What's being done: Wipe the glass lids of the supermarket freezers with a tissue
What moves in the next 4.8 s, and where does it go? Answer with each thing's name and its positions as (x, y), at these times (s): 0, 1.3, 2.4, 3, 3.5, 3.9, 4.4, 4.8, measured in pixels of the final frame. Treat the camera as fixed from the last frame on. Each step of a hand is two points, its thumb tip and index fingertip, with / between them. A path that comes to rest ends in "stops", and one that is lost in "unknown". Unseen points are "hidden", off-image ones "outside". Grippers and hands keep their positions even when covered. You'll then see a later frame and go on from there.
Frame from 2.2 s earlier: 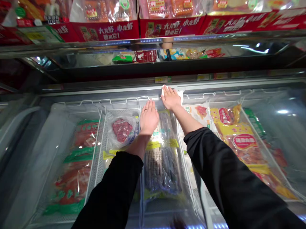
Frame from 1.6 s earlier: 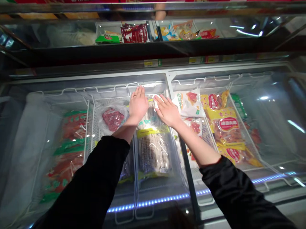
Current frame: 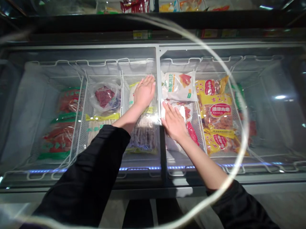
white tissue: (173, 114) (180, 143) (181, 160) (183, 163) (180, 166) (190, 182) (186, 183) (182, 182)
left hand: (153, 84)/(155, 77) (160, 141)/(159, 126) (160, 162)/(163, 145) stops
right hand: (160, 116)/(159, 103) (171, 149)/(166, 134) (169, 168)/(165, 152) (172, 171)/(166, 155) (176, 175)/(169, 159) (191, 187)/(184, 180) (187, 195)/(181, 178) (183, 196)/(180, 178)

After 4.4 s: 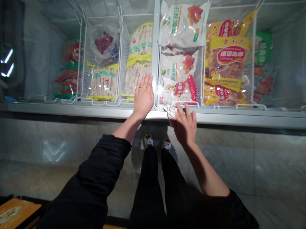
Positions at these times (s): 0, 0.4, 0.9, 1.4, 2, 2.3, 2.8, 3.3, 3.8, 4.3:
white tissue: (172, 111) (169, 112) (178, 110) (186, 109) (189, 95) (191, 96) (184, 90) (175, 93) (179, 83) (182, 63)
left hand: (149, 91)/(154, 73) (149, 91)/(154, 73) (153, 92)/(153, 80) (180, 100)/(183, 87) (181, 101)/(182, 87) (186, 103)/(189, 89) (174, 101)/(177, 85) (177, 98)/(183, 86) (180, 86)/(187, 71) (182, 70)/(190, 57)
right hand: (170, 119)/(168, 109) (168, 121)/(168, 111) (180, 118)/(180, 107) (187, 114)/(188, 102) (191, 99)/(193, 82) (200, 90)/(198, 77) (200, 86)/(202, 72) (197, 74)/(199, 58) (198, 74)/(199, 59) (199, 76)/(200, 59)

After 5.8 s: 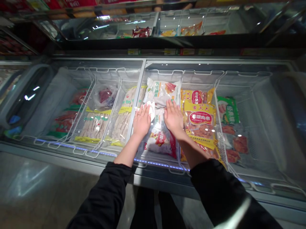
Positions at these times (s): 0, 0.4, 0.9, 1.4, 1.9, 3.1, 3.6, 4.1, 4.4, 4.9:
white tissue: (147, 111) (148, 102) (148, 95) (149, 94) (151, 93) (153, 73) (152, 71) (153, 74) (160, 77) (161, 78)
left hand: (150, 116)/(151, 106) (152, 105)/(153, 97) (153, 99)/(153, 91) (153, 97)/(154, 89) (157, 94)/(157, 86) (156, 76)/(156, 70) (155, 74)/(154, 68) (159, 76)/(158, 70) (164, 80)/(165, 73) (167, 81)/(167, 74)
right hand: (166, 111)/(167, 102) (166, 110)/(167, 102) (166, 110)/(166, 102) (165, 109)/(165, 100) (168, 90)/(169, 82) (168, 90)/(168, 83) (168, 90)/(168, 83) (169, 90)/(169, 82) (174, 90)/(179, 83) (180, 91)/(183, 83)

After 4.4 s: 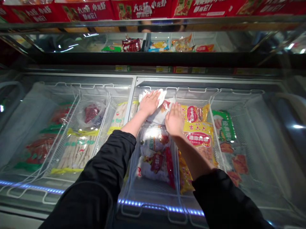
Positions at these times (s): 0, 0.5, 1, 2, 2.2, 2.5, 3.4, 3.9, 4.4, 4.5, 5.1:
white tissue: (153, 97) (154, 98) (154, 98) (152, 95) (155, 100) (152, 94) (155, 108) (151, 119) (156, 136) (156, 144) (166, 161)
left hand: (157, 100)/(158, 92) (161, 102)/(161, 94) (162, 102)/(162, 94) (158, 98)/(158, 90) (161, 102)/(160, 93) (159, 97)/(157, 90) (161, 114)/(162, 103) (157, 125)/(158, 113) (163, 143)/(165, 129) (163, 151)/(164, 135) (170, 166)/(171, 149)
right hand: (170, 112)/(174, 103) (176, 114)/(178, 103) (177, 115)/(177, 103) (177, 115)/(177, 105) (176, 115)/(177, 105) (177, 115)/(176, 104) (180, 116)/(178, 106) (176, 137)/(176, 123) (177, 137)/(176, 121) (177, 137)/(176, 121) (180, 156)/(180, 140)

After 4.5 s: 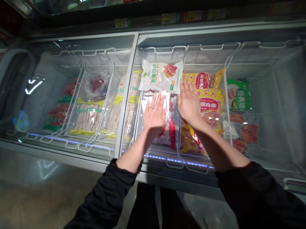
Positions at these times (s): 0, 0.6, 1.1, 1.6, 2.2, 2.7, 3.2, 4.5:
white tissue: (157, 103) (166, 117) (171, 124) (172, 137) (163, 139) (163, 136) (176, 129) (187, 120)
left hand: (164, 108)/(166, 94) (170, 122)/(172, 107) (174, 131)/(176, 116) (173, 143)/(177, 128) (169, 150)/(171, 134) (171, 147)/(172, 130) (179, 140)/(180, 125) (193, 124)/(194, 110)
right hand: (179, 95)/(179, 78) (182, 113)/(182, 98) (183, 113)/(183, 97) (182, 112)/(184, 98) (183, 113)/(183, 99) (189, 134)/(191, 118) (193, 133)/(199, 116) (204, 123)/(204, 107)

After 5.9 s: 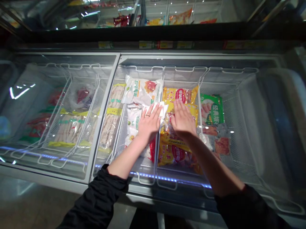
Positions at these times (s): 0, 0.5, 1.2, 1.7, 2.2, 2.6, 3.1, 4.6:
white tissue: (155, 113) (161, 105) (155, 85) (157, 79) (156, 75) (158, 71) (161, 74) (171, 102)
left hand: (159, 117)/(162, 104) (165, 106)/(168, 96) (159, 92)/(162, 83) (162, 84)/(165, 76) (161, 79)/(163, 71) (161, 74)/(164, 67) (166, 79)/(169, 70) (178, 108)/(178, 96)
right hand: (173, 116)/(174, 101) (173, 116)/(174, 101) (173, 99)/(174, 89) (174, 98)/(174, 86) (174, 93)/(175, 83) (172, 87)/(174, 76) (175, 95)/(176, 84) (193, 100)/(190, 91)

